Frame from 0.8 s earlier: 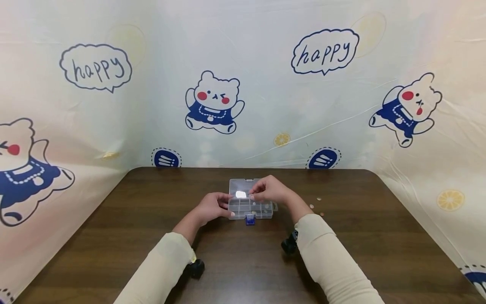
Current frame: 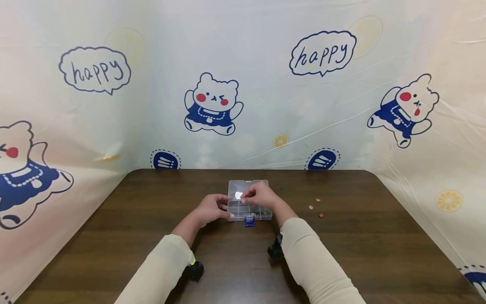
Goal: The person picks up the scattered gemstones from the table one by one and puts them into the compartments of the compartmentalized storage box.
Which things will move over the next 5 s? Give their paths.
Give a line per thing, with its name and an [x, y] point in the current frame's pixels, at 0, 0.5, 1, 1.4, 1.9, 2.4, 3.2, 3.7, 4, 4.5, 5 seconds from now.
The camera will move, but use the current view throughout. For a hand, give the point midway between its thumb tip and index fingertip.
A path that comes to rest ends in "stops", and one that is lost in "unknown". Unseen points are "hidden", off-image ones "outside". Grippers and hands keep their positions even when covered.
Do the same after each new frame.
right hand: [235, 201] [235, 202] [238, 200] [240, 200] [248, 200] [259, 201] [281, 202] [297, 203] [305, 202] [316, 203] [317, 202]

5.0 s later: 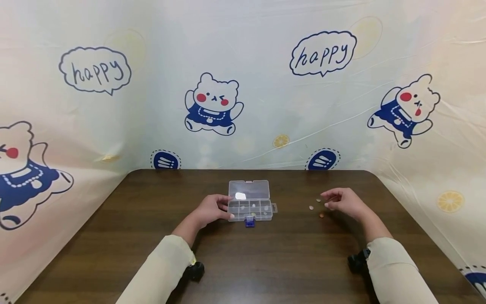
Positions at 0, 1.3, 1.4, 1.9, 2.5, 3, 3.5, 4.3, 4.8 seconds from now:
pale greenish gemstone: [319, 200] [319, 200] [319, 200] [319, 201] [319, 201] [319, 200] [316, 199] [307, 198] [299, 199]
right hand: [317, 202] [312, 201] [311, 202] [313, 205] [314, 205] [312, 202] [310, 199] [299, 199] [291, 200]

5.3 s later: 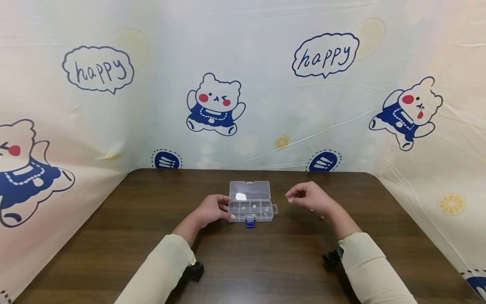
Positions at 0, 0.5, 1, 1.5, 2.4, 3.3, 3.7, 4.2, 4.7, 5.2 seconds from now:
pale greenish gemstone: [289, 199] [280, 198] [275, 197] [270, 197] [260, 200] [251, 205] [249, 206] [246, 208] [244, 209] hidden
right hand: [281, 200] [272, 198] [266, 198] [261, 198] [251, 200] [243, 205] [240, 207] [237, 209] stops

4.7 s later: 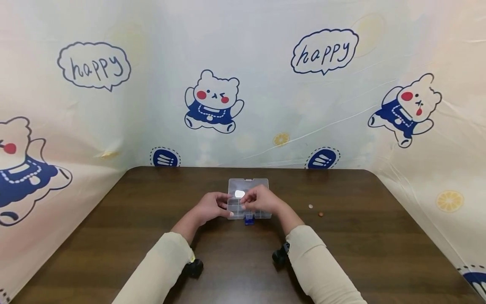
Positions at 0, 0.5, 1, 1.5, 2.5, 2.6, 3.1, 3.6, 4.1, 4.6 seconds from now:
right hand: [235, 207] [236, 209] [238, 208] [244, 205] [260, 204] [263, 204] [280, 205] [295, 205] [305, 206] [314, 205]

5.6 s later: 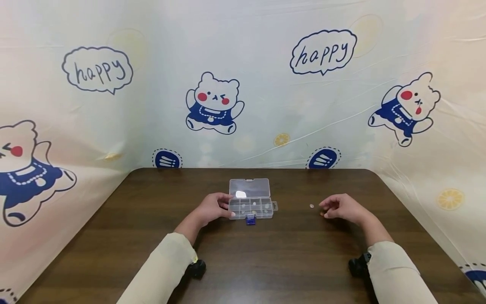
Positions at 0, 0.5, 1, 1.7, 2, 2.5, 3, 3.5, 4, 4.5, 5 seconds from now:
orange gemstone: [322, 214] [322, 213] [321, 214] [321, 214] [320, 212] [311, 206] [301, 203] [294, 201] [280, 197] [268, 195] [260, 195]
right hand: [316, 212] [314, 215] [314, 216] [313, 216] [312, 214] [304, 208] [294, 205] [287, 202] [273, 198] [260, 197] [252, 196]

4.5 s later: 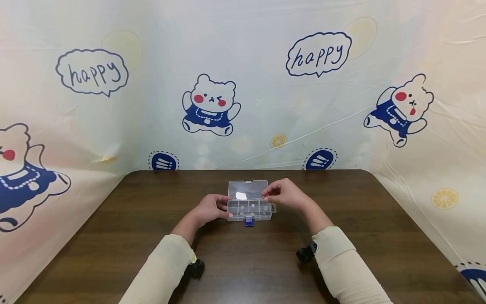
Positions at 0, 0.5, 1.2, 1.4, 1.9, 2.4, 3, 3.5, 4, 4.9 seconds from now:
orange gemstone: [265, 197] [257, 196] [251, 197] [248, 197] [242, 199] [240, 198] [238, 198] [235, 200] hidden hidden
right hand: [257, 199] [249, 198] [242, 199] [240, 199] [235, 202] [233, 200] [230, 200] [227, 202] [227, 203] [237, 199]

